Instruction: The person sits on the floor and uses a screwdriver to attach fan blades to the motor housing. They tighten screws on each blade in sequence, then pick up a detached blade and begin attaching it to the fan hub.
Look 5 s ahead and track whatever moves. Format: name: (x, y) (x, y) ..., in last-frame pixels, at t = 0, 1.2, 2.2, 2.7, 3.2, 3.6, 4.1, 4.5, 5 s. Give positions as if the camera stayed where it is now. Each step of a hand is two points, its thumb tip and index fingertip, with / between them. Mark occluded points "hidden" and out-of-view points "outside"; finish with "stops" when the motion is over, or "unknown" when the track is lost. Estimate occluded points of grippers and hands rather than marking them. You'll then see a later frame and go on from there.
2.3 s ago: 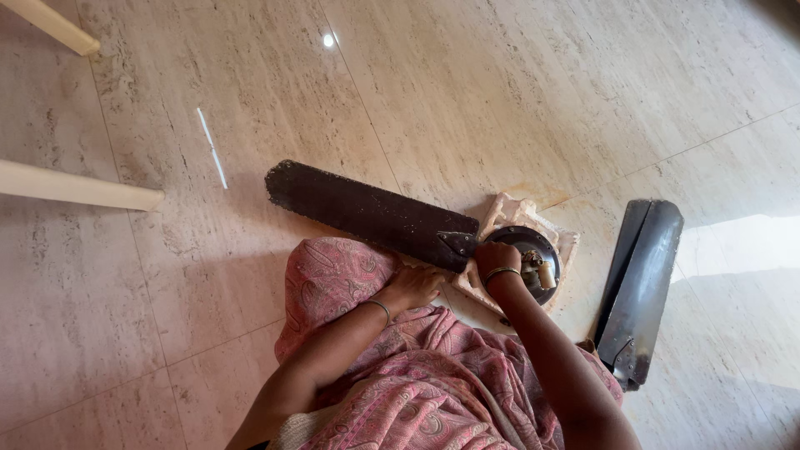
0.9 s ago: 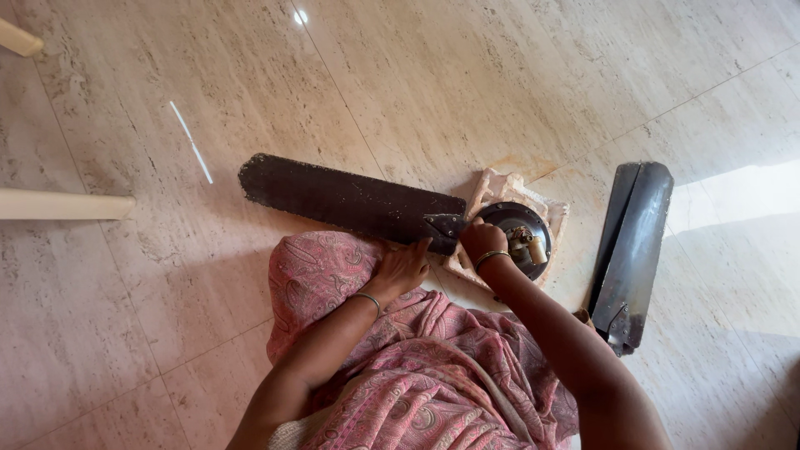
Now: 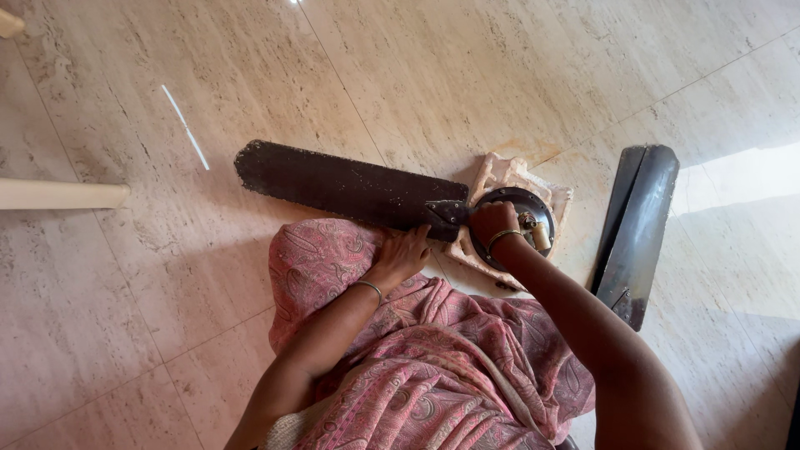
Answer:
left hand: (427, 249)/(424, 224) (431, 249)/(427, 233) (482, 225)/(477, 223) (483, 220)/(479, 217) (482, 220)/(480, 217) (483, 222)/(482, 219) (476, 220)/(476, 219) (477, 220)/(474, 217) (465, 220)/(458, 226)
right hand: (482, 222)/(488, 224) (479, 226)/(483, 226) (494, 219)/(492, 214) (487, 215)/(494, 205) (487, 219)/(490, 209) (486, 215)/(498, 212) (486, 217)/(491, 210) (481, 218)/(488, 218) (471, 215)/(471, 215)

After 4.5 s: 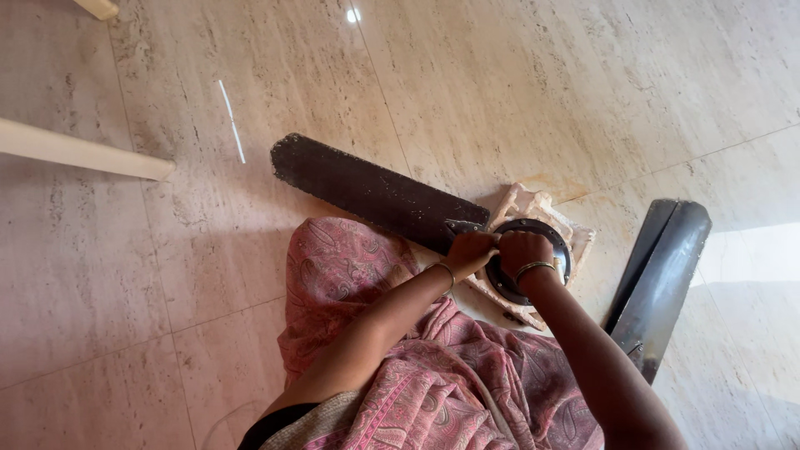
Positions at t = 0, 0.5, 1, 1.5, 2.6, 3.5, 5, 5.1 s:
dark brown fan blade: (668, 286) (668, 286) (668, 286) (668, 286) (668, 286) (668, 286) (673, 301) (670, 303)
small screwdriver: hidden hidden hidden hidden (569, 298) (607, 404) (639, 394) (636, 391)
left hand: (500, 251)/(498, 248) (488, 249)/(480, 255) (484, 253)/(478, 252) (463, 275)/(472, 244) (431, 300)/(433, 284) (428, 293)/(430, 277) stops
right hand: (505, 249)/(512, 250) (495, 244)/(495, 245) (491, 250)/(493, 245) (488, 259)/(498, 256) (561, 309)/(566, 309) (598, 386)/(617, 398) (656, 367)/(653, 366) (652, 364)/(648, 360)

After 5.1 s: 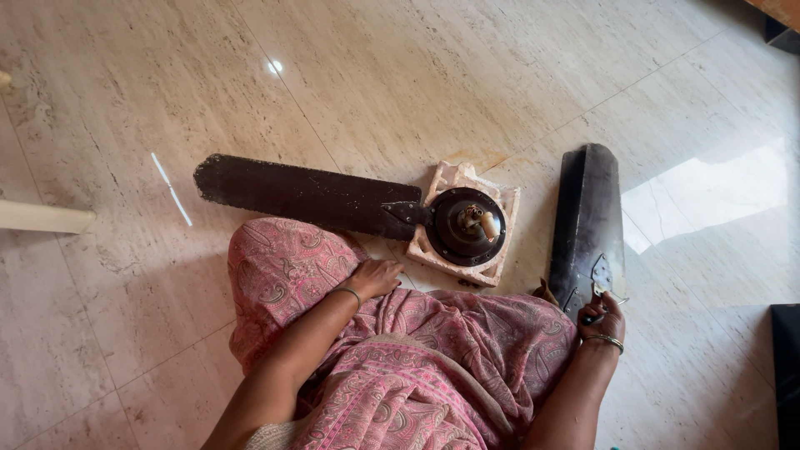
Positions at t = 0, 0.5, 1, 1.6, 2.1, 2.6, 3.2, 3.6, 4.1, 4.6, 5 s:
dark brown fan blade: (601, 221) (580, 203) (605, 140) (570, 147) (550, 147) (535, 124) (518, 132) (500, 128) (490, 122) stops
small screwdriver: (602, 312) (561, 283) (533, 258) (535, 255) (528, 252) (519, 246) (508, 226) (502, 217) (507, 212) (506, 213) (513, 228)
left hand: (397, 281)/(397, 270) (402, 274)/(410, 253) (413, 277)/(418, 255) (420, 274)/(414, 262) (423, 280)/(416, 270) (458, 218)/(458, 204) (482, 200)/(473, 172) (470, 193)/(463, 180) (443, 183)/(448, 173) (443, 180)/(441, 171) (442, 182)/(434, 167)
right hand: (608, 285)/(604, 283) (572, 259)/(578, 261) (541, 242)/(553, 236) (531, 244)/(542, 238) (523, 241)/(532, 235) (510, 238)/(520, 230) (503, 219)/(511, 215) (494, 206)/(498, 203) (499, 202)/(498, 200) (497, 205)/(496, 201) (503, 219)/(503, 215)

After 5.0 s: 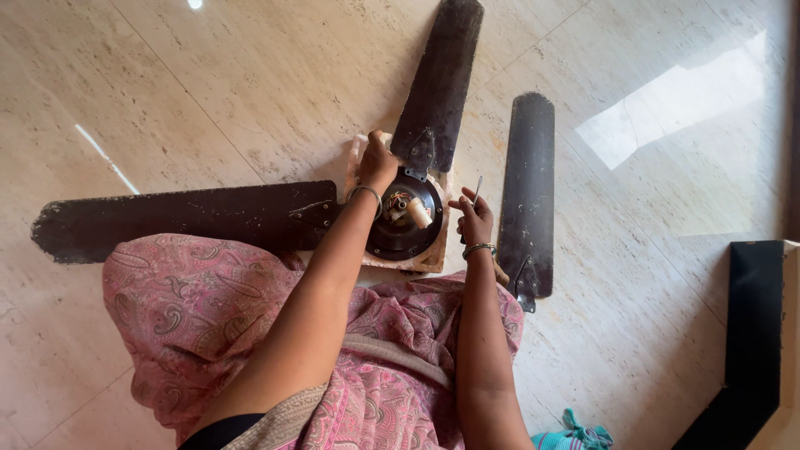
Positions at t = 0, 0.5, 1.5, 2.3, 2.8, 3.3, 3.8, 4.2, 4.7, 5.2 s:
dark brown fan blade: (441, 82) (447, 103) stops
small screwdriver: (472, 206) (450, 235) (422, 259) (416, 264) (415, 260) (414, 258) (406, 264) (400, 276) (401, 265) (407, 247)
left hand: (391, 153)/(380, 134) (380, 269)/(379, 243) (372, 322)/(390, 308) (374, 323)/(388, 310) (380, 323)/(388, 309) (386, 325)/(387, 312) (388, 321)/(388, 312) (386, 281)/(389, 274) (388, 261)/(387, 258) (387, 247)/(387, 245)
right hand: (462, 197)/(462, 190) (437, 238)/(435, 231) (420, 270)/(433, 261) (426, 268)/(426, 264) (420, 266)/(423, 261) (416, 272)/(423, 261) (407, 272)/(411, 270) (388, 286)/(396, 277) (389, 268)/(391, 253) (396, 247)/(403, 246)

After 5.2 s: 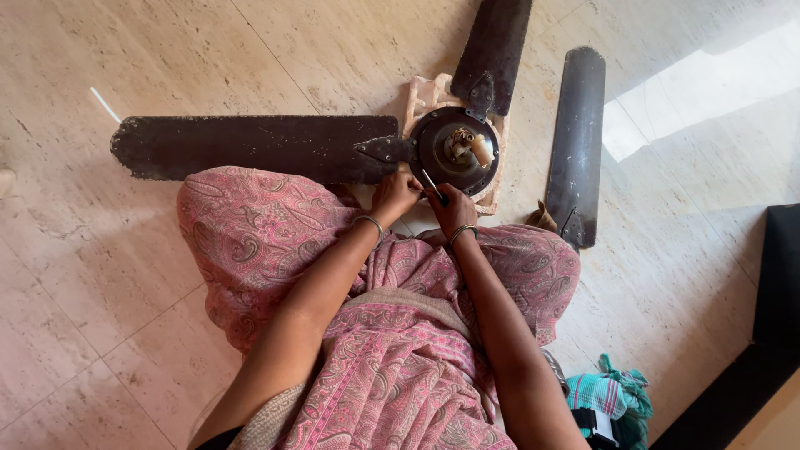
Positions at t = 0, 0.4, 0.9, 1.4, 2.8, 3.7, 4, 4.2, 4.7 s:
small screwdriver: (439, 194) (436, 192) (440, 188) (440, 188) (433, 180) (452, 192) (450, 191) (450, 195) (513, 192)
left hand: (418, 193)/(418, 191) (417, 192)/(417, 191) (426, 195)/(423, 191) (424, 193)/(422, 190) (421, 194)/(421, 192) (417, 179)/(415, 180) (418, 181)/(418, 181) (423, 187)/(419, 184) (444, 155)/(440, 149)
right hand: (428, 193)/(434, 193) (429, 194)/(433, 195) (436, 194)/(441, 193) (436, 197)/(442, 194) (428, 206)/(440, 192) (444, 195)/(454, 185) (444, 195)/(452, 185) (442, 203)/(449, 188) (507, 197)/(516, 181)

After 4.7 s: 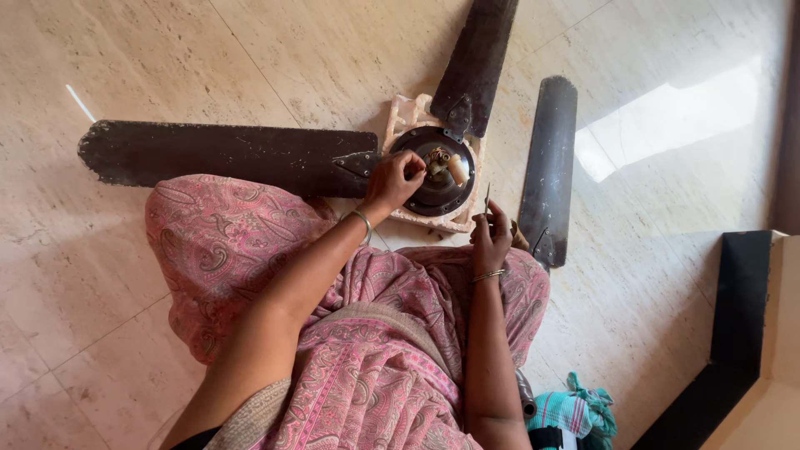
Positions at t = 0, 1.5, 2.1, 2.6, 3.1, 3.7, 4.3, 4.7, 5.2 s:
small screwdriver: (488, 210) (477, 178) (483, 171) (497, 163) (490, 147) (460, 129) (460, 132) (483, 178) (483, 178)
left hand: (424, 173)/(420, 168) (436, 133)/(435, 136) (428, 143)/(427, 137) (434, 141)/(434, 125) (436, 146)/(443, 127) (431, 143)/(442, 135) stops
right hand: (482, 215)/(490, 201) (464, 195)/(468, 187) (469, 190)/(471, 183) (491, 191)/(487, 172) (476, 161)/(472, 148) (466, 145)/(464, 147) (460, 149)/(467, 154) (464, 159)/(463, 160) (465, 164)/(461, 161)

